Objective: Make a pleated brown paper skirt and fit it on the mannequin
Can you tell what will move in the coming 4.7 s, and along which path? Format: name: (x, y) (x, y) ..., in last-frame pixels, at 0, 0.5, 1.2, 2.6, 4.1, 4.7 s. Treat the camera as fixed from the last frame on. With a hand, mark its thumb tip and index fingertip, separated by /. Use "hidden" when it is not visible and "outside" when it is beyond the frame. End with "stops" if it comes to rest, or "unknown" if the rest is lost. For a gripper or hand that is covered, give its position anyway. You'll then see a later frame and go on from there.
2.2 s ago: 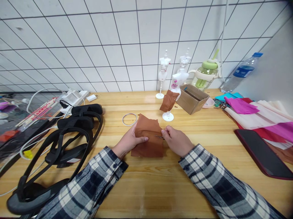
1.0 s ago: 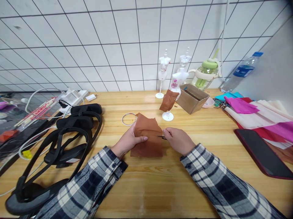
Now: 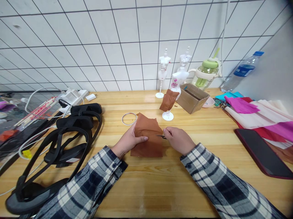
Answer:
left hand: (150, 138)/(146, 118) (150, 138)/(147, 119) (150, 138)/(145, 117) (150, 137)/(142, 114) stops

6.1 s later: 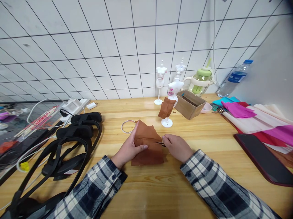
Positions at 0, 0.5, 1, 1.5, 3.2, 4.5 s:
small dark thread snips: (162, 144) (163, 144) (162, 144) (163, 142) (164, 142) (156, 143)
left hand: (149, 145)/(136, 121) (149, 144)/(135, 121) (148, 144)/(134, 121) (149, 144)/(135, 121) (148, 162)/(154, 153) (150, 144)/(153, 141)
right hand: (163, 136)/(167, 145) (163, 135)/(168, 145) (164, 136)/(167, 145) (164, 134)/(166, 143) (157, 144)/(160, 146) (157, 139)/(160, 150)

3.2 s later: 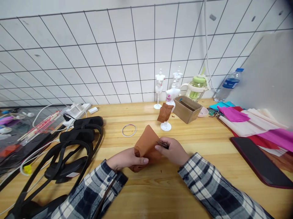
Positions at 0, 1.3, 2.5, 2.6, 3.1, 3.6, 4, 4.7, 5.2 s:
small dark thread snips: (164, 145) (156, 146) hidden hidden hidden hidden hidden hidden hidden
left hand: (149, 164)/(154, 155) (150, 147)/(153, 144) (148, 143)/(152, 140) (147, 143)/(151, 139) (148, 144)/(151, 139) (146, 141)/(151, 138) (149, 148)/(152, 140) stops
right hand: (157, 147)/(160, 149) (157, 143)/(160, 153) (154, 144)/(158, 153) (154, 144)/(158, 153) (157, 142)/(159, 153) (160, 143)/(161, 147) (159, 142)/(163, 148) (159, 142)/(168, 151) (159, 144)/(165, 151)

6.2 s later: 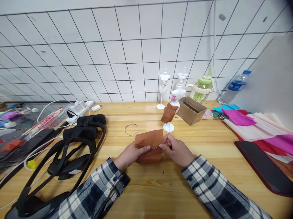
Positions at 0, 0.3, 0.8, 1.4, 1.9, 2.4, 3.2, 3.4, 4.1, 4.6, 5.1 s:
left hand: (152, 147)/(153, 140) (152, 146)/(153, 140) (152, 145)/(154, 139) (153, 146)/(155, 140) (152, 146)/(154, 140) (155, 150)/(158, 141) (156, 153)/(159, 142) (155, 153)/(159, 144) (157, 155)/(161, 146) (157, 157)/(160, 148) (157, 157)/(160, 149)
right hand: (160, 144)/(164, 144) (159, 144)/(163, 143) (158, 145)/(163, 144) (158, 145)/(163, 146) (159, 145)/(163, 147) (158, 146)/(163, 148) (156, 148)/(160, 148) stops

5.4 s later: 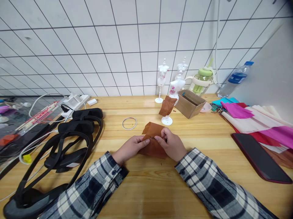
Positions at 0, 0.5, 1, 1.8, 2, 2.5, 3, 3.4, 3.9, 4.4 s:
left hand: (151, 141)/(155, 144) (149, 138)/(154, 140) (152, 141)/(155, 142) (149, 138)/(150, 140) (150, 139)/(149, 139) (148, 136)/(150, 137) (149, 136)/(149, 137) (149, 138)/(150, 137) stops

